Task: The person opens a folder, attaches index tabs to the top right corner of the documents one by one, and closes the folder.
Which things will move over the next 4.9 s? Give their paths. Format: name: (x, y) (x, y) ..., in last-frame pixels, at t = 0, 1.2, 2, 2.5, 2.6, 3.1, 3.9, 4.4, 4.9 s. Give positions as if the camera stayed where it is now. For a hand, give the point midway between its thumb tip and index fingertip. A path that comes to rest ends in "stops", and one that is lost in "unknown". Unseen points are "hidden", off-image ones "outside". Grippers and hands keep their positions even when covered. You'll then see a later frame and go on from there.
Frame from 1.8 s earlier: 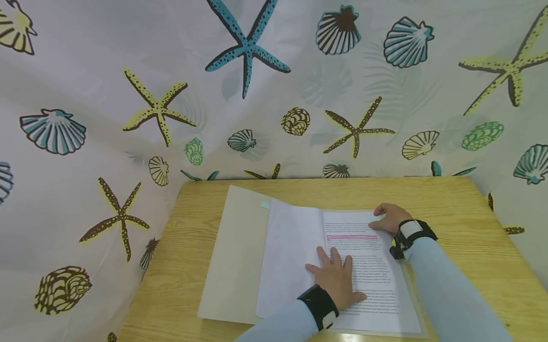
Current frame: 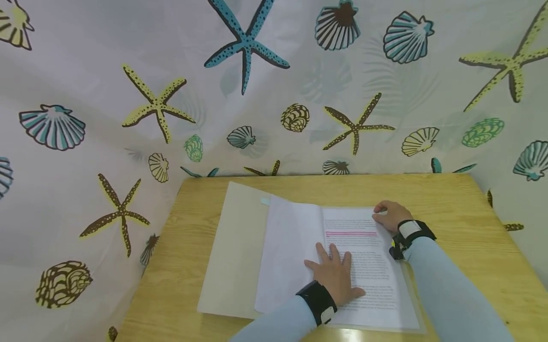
left hand: (354, 267) (329, 287) (290, 281) (287, 281) (287, 281) (288, 282) stops
right hand: (372, 212) (388, 246) (392, 275) (393, 275) (393, 274) (395, 271) (398, 268) (392, 261) (388, 270)

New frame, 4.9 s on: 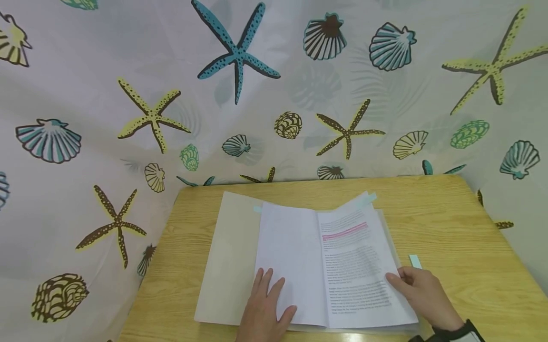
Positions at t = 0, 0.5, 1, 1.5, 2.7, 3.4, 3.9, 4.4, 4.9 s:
printed document page: (358, 261) (352, 259) (342, 262) (313, 260) (292, 262) stops
right hand: (383, 272) (375, 263) (356, 254) (323, 259) (313, 271) (315, 266) (314, 266) (315, 265) (349, 256)

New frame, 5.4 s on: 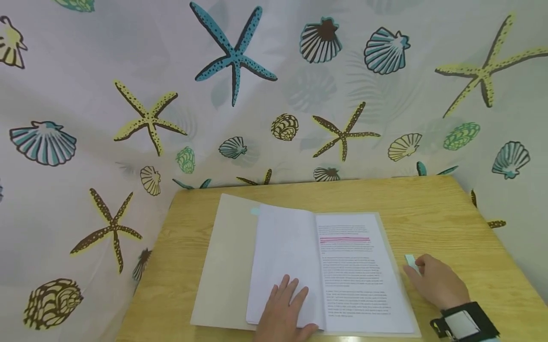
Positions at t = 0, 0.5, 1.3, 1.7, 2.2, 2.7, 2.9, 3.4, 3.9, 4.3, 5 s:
pad of light blue index tabs: (412, 263) (413, 265) (389, 254) (341, 271) (322, 282) (319, 274) stops
left hand: (312, 299) (310, 298) (307, 282) (312, 268) (319, 270) (314, 263) (314, 263) (314, 268) stops
right hand: (405, 260) (408, 266) (388, 256) (341, 267) (322, 278) (324, 265) (327, 263) (332, 259) stops

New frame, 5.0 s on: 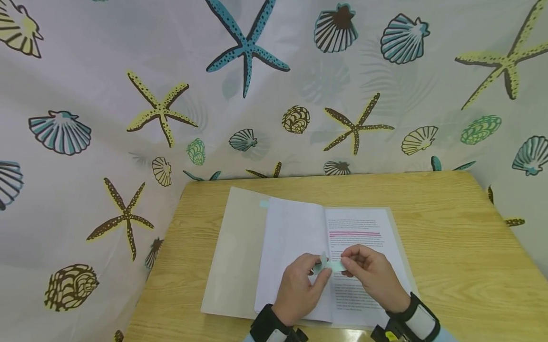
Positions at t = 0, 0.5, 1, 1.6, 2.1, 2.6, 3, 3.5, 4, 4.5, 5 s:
pad of light blue index tabs: (333, 267) (334, 262) (333, 262) (333, 264) (339, 264) (339, 261) (341, 261) (343, 259) (347, 256) (378, 249) (411, 255)
single light blue index tab: hidden hidden hidden hidden (327, 266) (325, 262) (329, 264) (329, 264) (323, 263) (315, 264) (315, 264)
left hand: (328, 261) (322, 257) (321, 266) (327, 271) (330, 269) (325, 264) (328, 267) (324, 266) (316, 263) (307, 263) (306, 263)
right hand: (340, 253) (337, 256) (337, 258) (337, 256) (342, 251) (335, 255) (335, 255) (338, 252) (343, 248) (377, 246) (407, 246)

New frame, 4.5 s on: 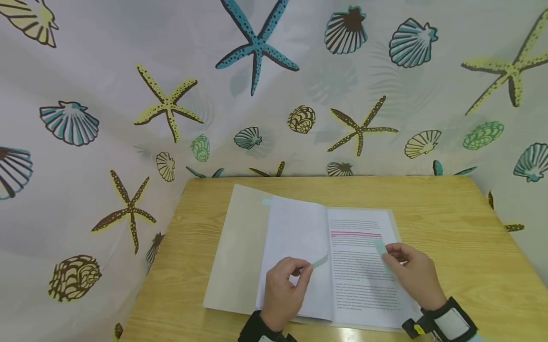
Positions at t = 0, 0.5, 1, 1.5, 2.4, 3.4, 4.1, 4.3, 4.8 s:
pad of light blue index tabs: (382, 249) (413, 256) (417, 263) (418, 264) hidden (423, 266) stops
single light blue index tab: (319, 262) (319, 262) (320, 262) (321, 261) (326, 262) (341, 262) (340, 257) (339, 259) (347, 268)
left hand: (311, 261) (310, 262) (311, 261) (312, 262) (317, 262) (335, 264) (339, 257) stops
right hand: (380, 247) (409, 248) (414, 256) (416, 256) (396, 248) (342, 259) (342, 262) (340, 265) (338, 267)

